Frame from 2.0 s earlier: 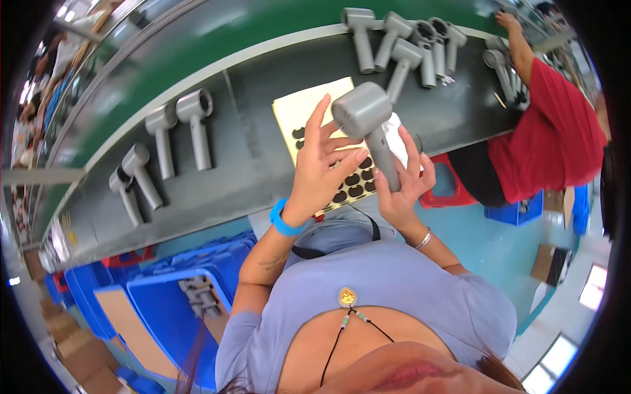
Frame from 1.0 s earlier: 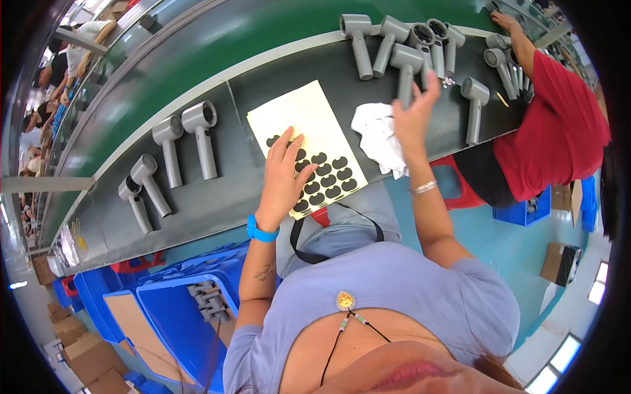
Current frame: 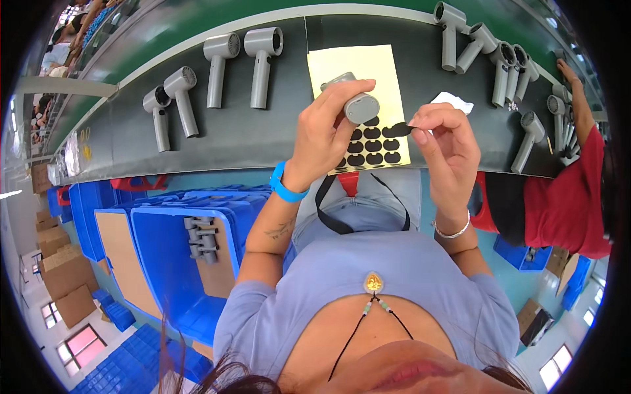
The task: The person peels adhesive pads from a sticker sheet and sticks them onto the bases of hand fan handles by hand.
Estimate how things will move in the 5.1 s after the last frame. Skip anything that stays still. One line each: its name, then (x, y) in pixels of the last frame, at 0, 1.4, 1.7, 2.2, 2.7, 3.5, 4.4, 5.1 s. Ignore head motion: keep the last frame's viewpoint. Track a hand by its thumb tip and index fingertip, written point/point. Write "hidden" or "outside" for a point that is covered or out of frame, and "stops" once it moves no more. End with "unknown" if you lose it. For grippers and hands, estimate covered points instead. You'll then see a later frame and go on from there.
gray hand fan: (350, 96) (368, 115) (369, 114) (370, 113) (371, 113) (305, 132) (231, 83) (207, 98)
gray hand fan: (261, 61) (261, 61) (261, 61) (261, 61) (261, 61) (261, 61) (261, 57) (225, 71)
gray hand fan: (219, 63) (219, 63) (219, 63) (219, 63) (219, 63) (219, 63) (215, 61) (190, 77)
black adhesive pad: (400, 129) (387, 146) (387, 146) (387, 146) (389, 147) hidden hidden hidden
left hand: (353, 114)/(372, 88) (382, 159)/(389, 122) (382, 157)/(390, 122) (382, 154)/(390, 124) (384, 155)/(394, 127) (257, 108)/(266, 90) (240, 89)/(220, 78) (197, 107)/(184, 102)
right hand: (415, 134)/(420, 125) (405, 145)/(424, 114) (406, 144)/(423, 113) (406, 142)/(423, 113) (408, 140)/(428, 112) (348, 160)/(325, 110) (258, 104)/(263, 55) (251, 113)/(242, 69)

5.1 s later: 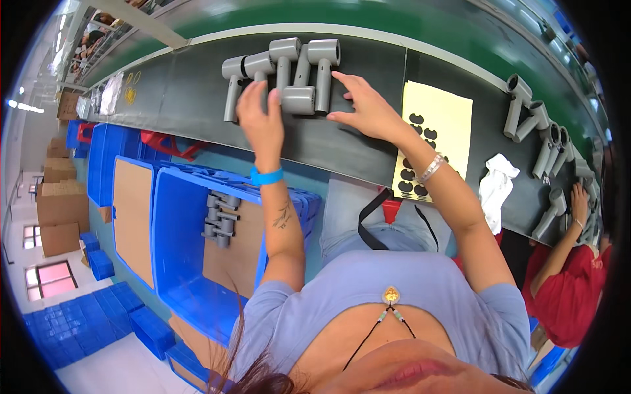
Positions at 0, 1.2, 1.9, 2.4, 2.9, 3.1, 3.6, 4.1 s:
gray hand fan: (517, 101) (386, 145) (411, 137) (413, 131) stops
black adhesive pad: (430, 134) (430, 134) (428, 129) (457, 170) (449, 169) stops
left hand: (276, 94)/(262, 84) (421, 138)/(414, 115) (419, 150)/(430, 127) (424, 164)/(442, 141) (433, 180)/(442, 141) (434, 179)/(441, 140) unknown
right hand: (330, 118)/(332, 74) (433, 139)/(435, 125) (433, 127)/(437, 124) (462, 173)/(480, 149) (455, 170)/(473, 152) (455, 168)/(470, 152) stops

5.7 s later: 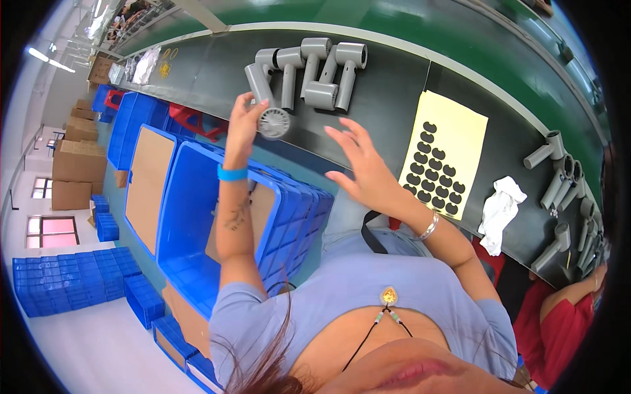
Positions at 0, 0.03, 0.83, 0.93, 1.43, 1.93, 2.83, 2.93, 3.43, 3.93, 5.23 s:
gray hand fan: (554, 246) (554, 246) (561, 246) (558, 246) (575, 248) (576, 243) (569, 243) (569, 242) (570, 235) (571, 237) (571, 229)
gray hand fan: (266, 105) (262, 106) (263, 75) (265, 73) (257, 74) (259, 80) (258, 80) (257, 80) (264, 79) (260, 81) (278, 76)
gray hand fan: (545, 150) (545, 150) (545, 150) (545, 150) (545, 150) (545, 150) (545, 150) (545, 150) (545, 150) (545, 150) (432, 145)
left hand: (266, 98)/(263, 94) (263, 98)/(260, 93) (268, 64)/(261, 56) (269, 61)/(262, 54) (257, 47)/(244, 42) (262, 51)/(249, 44) (264, 52)/(247, 45) (264, 52)/(248, 45) (268, 51)/(251, 44) (265, 54)/(249, 47) (443, 154)/(469, 138)
right hand: (328, 176)/(327, 125) (336, 175)/(335, 131) (552, 248)/(560, 254) (550, 245)/(561, 255) (560, 242)/(572, 252) (560, 238)/(570, 242) (560, 241)/(567, 246) (560, 240)/(568, 246) (562, 235)/(572, 235) (561, 236)/(571, 240) (476, 191)/(457, 180)

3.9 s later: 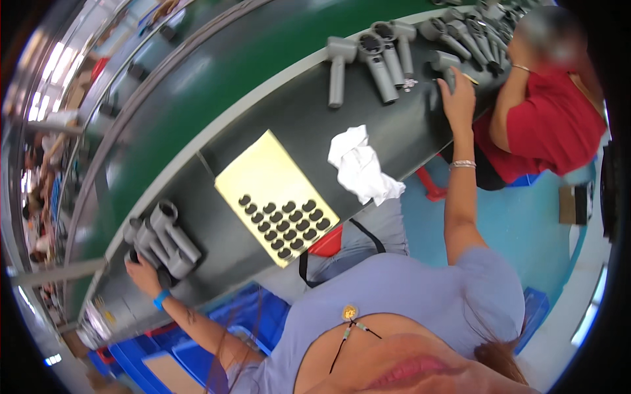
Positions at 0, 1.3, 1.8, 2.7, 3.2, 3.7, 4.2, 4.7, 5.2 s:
gray hand fan: (339, 65) (262, 202) (239, 224) (244, 199) (249, 199) (264, 209) (263, 213) stops
black adhesive pad: (245, 200) (245, 200) (245, 200) (276, 196) (275, 229) (269, 252) stops
left hand: (138, 254)/(126, 259) (257, 222)/(248, 199) (209, 218)/(228, 206) (250, 223)/(220, 200) (256, 219)/(234, 206) (281, 238)/(262, 223) (292, 247)/(265, 223) (286, 245)/(268, 222) (285, 242)/(269, 222)
right hand: (441, 79)/(452, 67) (296, 225)/(287, 221) (256, 189)/(254, 180) (291, 176)/(290, 167) (292, 214)/(287, 194) (288, 235)/(284, 212) stops

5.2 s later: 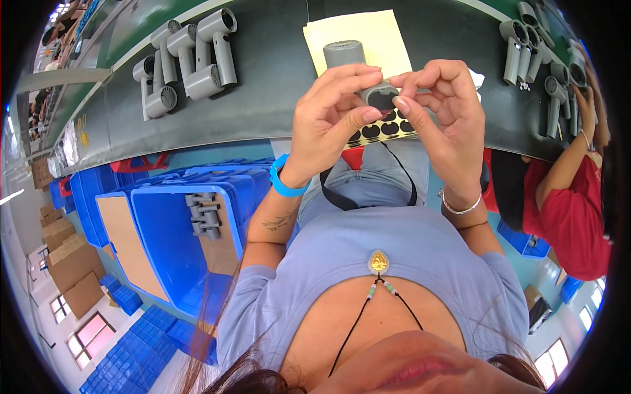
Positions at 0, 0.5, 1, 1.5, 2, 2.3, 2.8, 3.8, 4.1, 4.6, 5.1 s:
gray hand fan: (357, 71) (358, 73) (351, 70) (305, 64) (243, 32) (243, 32) (243, 32) (267, 40) (254, 44) stops
gray hand fan: (513, 46) (513, 46) (513, 46) (513, 46) (513, 46) (513, 46) (513, 46) (513, 46) (513, 46) (514, 48) (498, 46)
black adhesive pad: (358, 75) (358, 75) (358, 75) (358, 75) (358, 75) (358, 75) (358, 75) (384, 70) (388, 70) hidden hidden
left hand: (377, 111)/(379, 77) (379, 111)/(381, 80) (372, 110)/(375, 83) (312, 124)/(292, 108) (275, 111)/(269, 99) (335, 94)/(337, 77) (346, 89)/(350, 68) (240, 22)/(262, 12) (232, 27)/(260, 19) (306, 57)/(319, 48) (379, 80)/(392, 62)
right hand: (401, 99)/(416, 80) (401, 102)/(416, 82) (399, 97)/(421, 71) (309, 79)/(293, 67) (275, 46)/(270, 35) (385, 82)/(384, 74) (371, 70)/(375, 66) (389, 70)/(390, 70) (396, 72)/(397, 69) (504, 67)/(528, 65) (511, 47)/(554, 45)

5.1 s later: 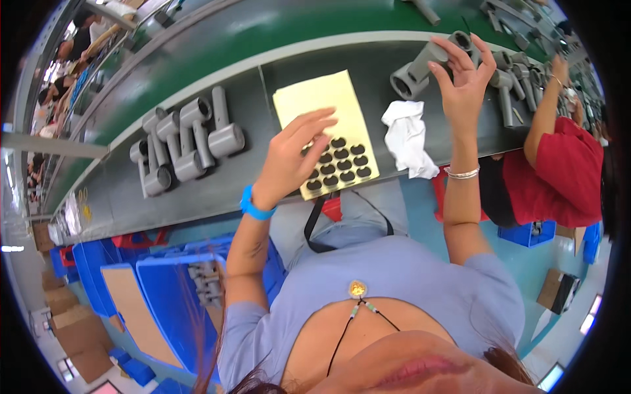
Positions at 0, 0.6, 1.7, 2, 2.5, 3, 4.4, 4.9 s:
gray hand fan: (421, 69) (314, 132) (320, 140) (322, 139) (322, 139) (323, 140) (320, 140) (317, 139)
black adhesive pad: hidden (355, 133) (341, 158) (343, 157) (344, 158) (346, 159) (332, 138) (330, 135)
left hand: (325, 139)/(331, 121) (329, 152)/(323, 124) (340, 168)/(338, 136) (342, 168)/(339, 136) (344, 169)/(341, 137) (346, 171)/(345, 139) (238, 269)/(193, 210) unknown
right hand: (432, 65)/(469, 39) (365, 140)/(368, 126) (358, 154)/(364, 129) (358, 154)/(366, 129) (359, 154)/(366, 128) (361, 154)/(366, 128) (337, 145)/(328, 129) (331, 146)/(323, 128)

